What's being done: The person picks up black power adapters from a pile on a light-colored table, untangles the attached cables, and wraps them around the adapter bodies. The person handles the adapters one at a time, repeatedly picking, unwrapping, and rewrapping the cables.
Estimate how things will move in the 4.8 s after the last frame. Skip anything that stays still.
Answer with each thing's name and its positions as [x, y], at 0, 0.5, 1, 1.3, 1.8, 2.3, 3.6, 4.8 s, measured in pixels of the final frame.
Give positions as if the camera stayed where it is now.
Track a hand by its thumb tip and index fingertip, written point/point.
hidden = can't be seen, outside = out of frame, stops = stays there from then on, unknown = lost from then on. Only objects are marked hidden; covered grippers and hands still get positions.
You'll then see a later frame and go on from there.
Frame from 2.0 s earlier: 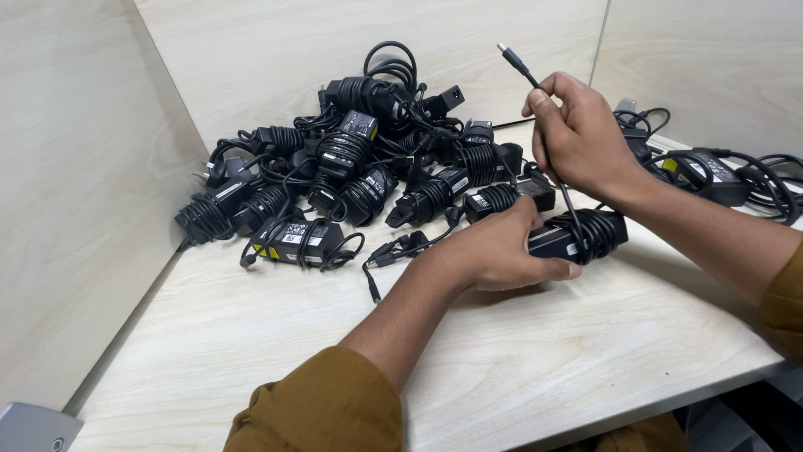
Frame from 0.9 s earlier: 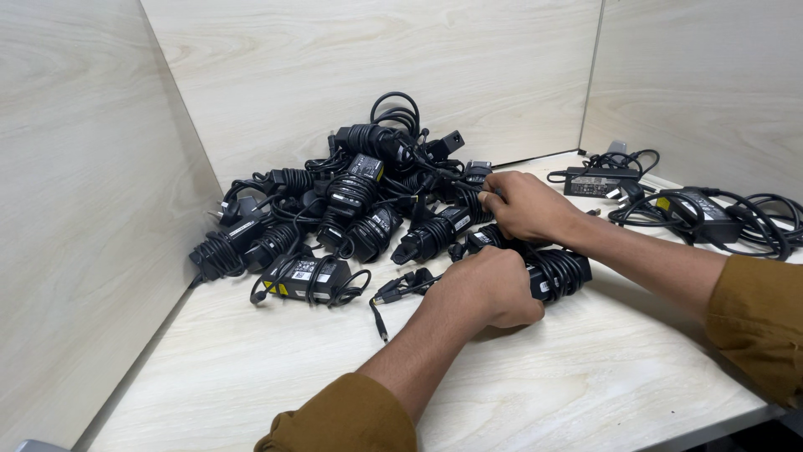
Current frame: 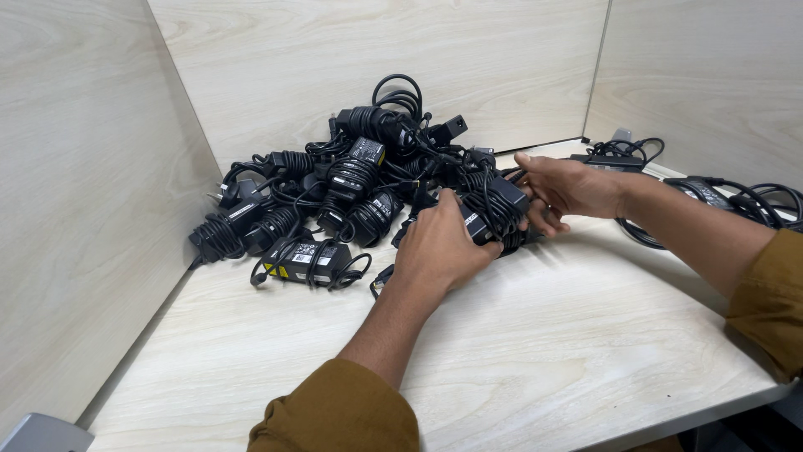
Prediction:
black power adapter with tightly coiled cable: [491, 211] [480, 201] [450, 188] [435, 186] [431, 190] hidden [416, 194] [416, 194]
black power adapter with long tangled cable: [607, 166] [607, 166] [607, 166] [607, 166] [607, 166] [607, 166] [574, 146] [434, 230]
left hand: [496, 258]/[456, 218] [486, 235]/[452, 193] [461, 215]/[440, 185] [444, 209]/[431, 190] [439, 202]/[424, 186] [475, 201]/[461, 170] [499, 228]/[491, 186] [471, 177]/[457, 187]
right hand: [519, 160]/[524, 218] [504, 165]/[510, 189] [515, 194]/[483, 173] [523, 199]/[477, 173] [519, 197]/[484, 189] [553, 171]/[549, 167] [574, 160]/[573, 129] [590, 108]/[551, 131]

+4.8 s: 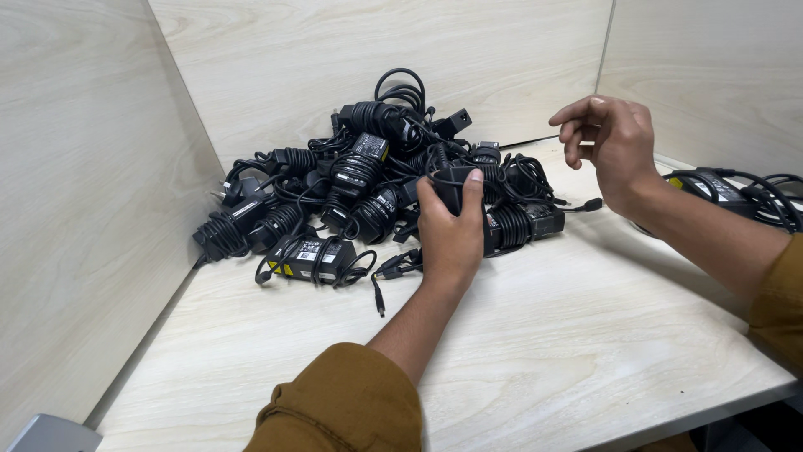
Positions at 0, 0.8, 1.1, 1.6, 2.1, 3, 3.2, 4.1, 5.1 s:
black power adapter with long tangled cable: [459, 198] [472, 212] [467, 209] [496, 211] [445, 201] [510, 242] [495, 232] [459, 203] [458, 214]
left hand: [478, 171]/[463, 182] [491, 181]/[484, 163] [507, 190]/[480, 170] [525, 213]/[510, 192] [470, 181]/[451, 171] [555, 233]/[535, 214] [533, 209]/[518, 193] [488, 191]/[472, 184] [475, 188]/[460, 192]
right hand: [597, 101]/[557, 124] [559, 131]/[546, 146] [548, 148]/[533, 158] [536, 167]/[517, 183] [539, 169]/[544, 180] [568, 147]/[546, 141] [557, 152]/[513, 145] [559, 159]/[524, 161] [509, 215]/[503, 216]

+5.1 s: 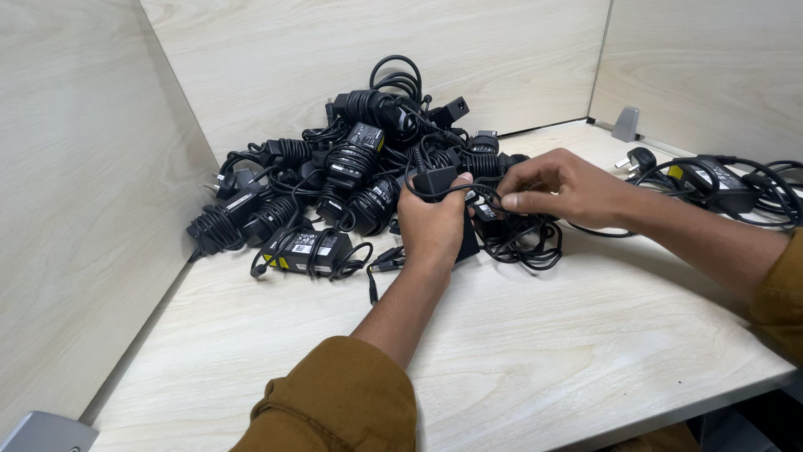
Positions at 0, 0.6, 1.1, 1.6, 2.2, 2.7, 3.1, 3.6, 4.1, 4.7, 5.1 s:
black power adapter with long tangled cable: [445, 207] [456, 209] [452, 201] [457, 203] [477, 209] [465, 208] [472, 218] [488, 210] [483, 215] [477, 195] [480, 196]
left hand: [470, 178]/[455, 183] [478, 188]/[418, 173] [480, 186]/[424, 177] [482, 180]/[435, 179] [507, 178]/[454, 178] [488, 175]/[437, 173] [486, 187]/[465, 180] [533, 222]/[469, 178] [500, 211]/[474, 185] [466, 174]/[450, 176] [462, 173]/[449, 175]
right hand: [506, 206]/[499, 207] [520, 182]/[527, 166] [518, 175]/[515, 175] [536, 163]/[561, 186] [508, 183]/[526, 202] [510, 188]/[488, 180] [508, 195]/[499, 193] [511, 185]/[496, 196] [510, 184]/[505, 194] [515, 172]/[506, 192] [514, 179]/[492, 185]

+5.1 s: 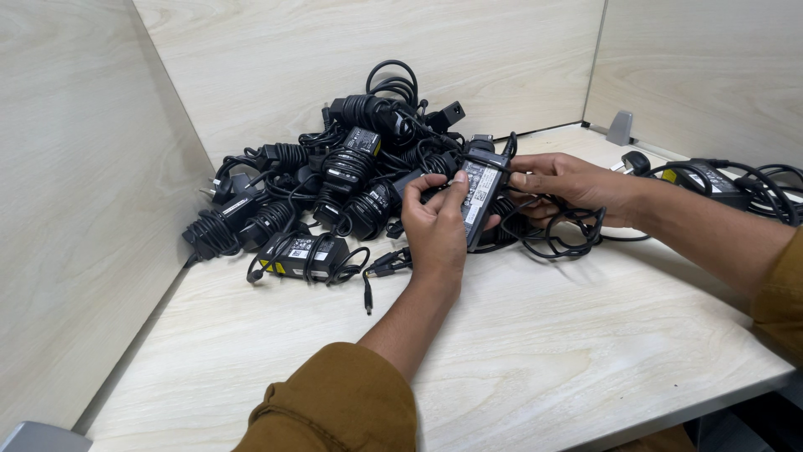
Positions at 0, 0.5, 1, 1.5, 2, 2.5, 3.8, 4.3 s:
black power adapter with long tangled cable: [477, 197] [495, 201] [491, 193] [486, 187] [469, 194] [464, 204] [442, 193] [454, 187]
left hand: [460, 174]/[446, 176] [473, 180]/[477, 178] [533, 211]/[460, 167] [504, 193]/[467, 162] [468, 184]/[458, 165] [485, 180]/[457, 180] [463, 156]/[436, 158] [480, 163]/[453, 159]
right hand: [511, 180]/[489, 187] [530, 186]/[515, 188] [512, 176]/[497, 189] [506, 182]/[489, 178] [512, 192]/[493, 171] [511, 193]/[520, 194] [531, 187]/[536, 210] [540, 179]/[523, 188]

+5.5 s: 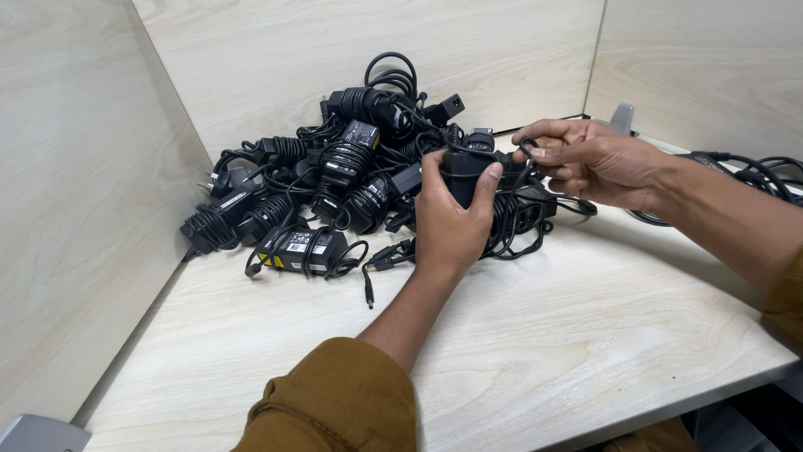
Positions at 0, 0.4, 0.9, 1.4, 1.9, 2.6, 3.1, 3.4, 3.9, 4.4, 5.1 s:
black power adapter with long tangled cable: [468, 183] [462, 185] [457, 182] [441, 175] [435, 182] [440, 194] [481, 207] [486, 213] [471, 198] [476, 197] [486, 207]
left hand: [499, 167]/[465, 158] [490, 173]/[454, 165] [489, 162]/[450, 153] [472, 161]/[437, 147] [462, 160]/[429, 161] [461, 157]/[435, 162] [520, 197]/[474, 170] [520, 212]/[466, 186] [492, 185]/[475, 182] [495, 175]/[474, 177] [471, 187]/[503, 204]
right hand: [531, 155]/[514, 145] [517, 162]/[539, 171] [526, 179]/[524, 191] [533, 157]/[532, 167] [540, 146]/[525, 126] [525, 172]/[515, 194] [516, 191]/[502, 200] [516, 197]/[498, 200] [516, 182]/[511, 193] [511, 185]/[505, 194] [508, 189]/[512, 199]

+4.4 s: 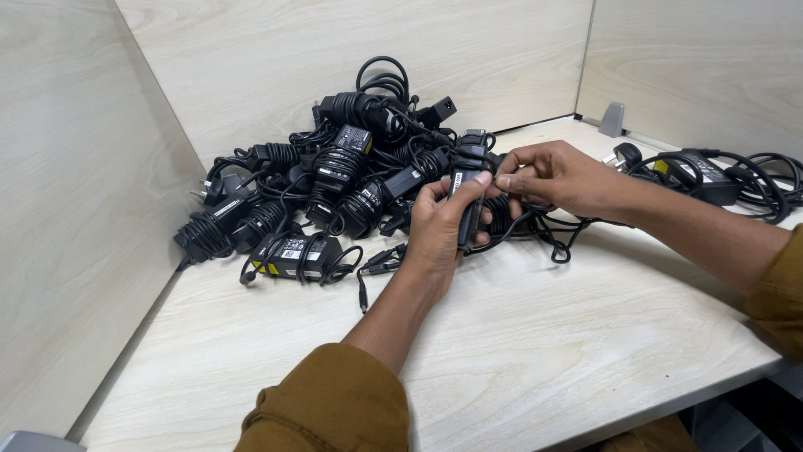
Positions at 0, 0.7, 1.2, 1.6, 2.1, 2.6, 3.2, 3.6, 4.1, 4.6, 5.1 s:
black power adapter with long tangled cable: [468, 197] [478, 208] [482, 204] [486, 201] [490, 185] [489, 185] [482, 181] [462, 177] [443, 167] [444, 170] [436, 166]
left hand: [485, 176]/[465, 178] [462, 187]/[495, 204] [513, 172]/[498, 191] [504, 193]/[485, 191] [500, 178]/[486, 188] [507, 177]/[477, 193] [505, 171]/[489, 197] [482, 165]/[467, 189] [466, 155]/[455, 183] [468, 158]/[454, 182] [458, 154]/[447, 175]
right hand: [503, 185]/[497, 194] [500, 189]/[504, 198] [504, 181]/[510, 188] [512, 184]/[502, 197] [501, 177]/[499, 181] [503, 186]/[492, 174] [510, 181]/[517, 188] [513, 178]/[497, 187] [526, 234]/[505, 216] [498, 171]/[485, 208] [513, 219]/[526, 212]

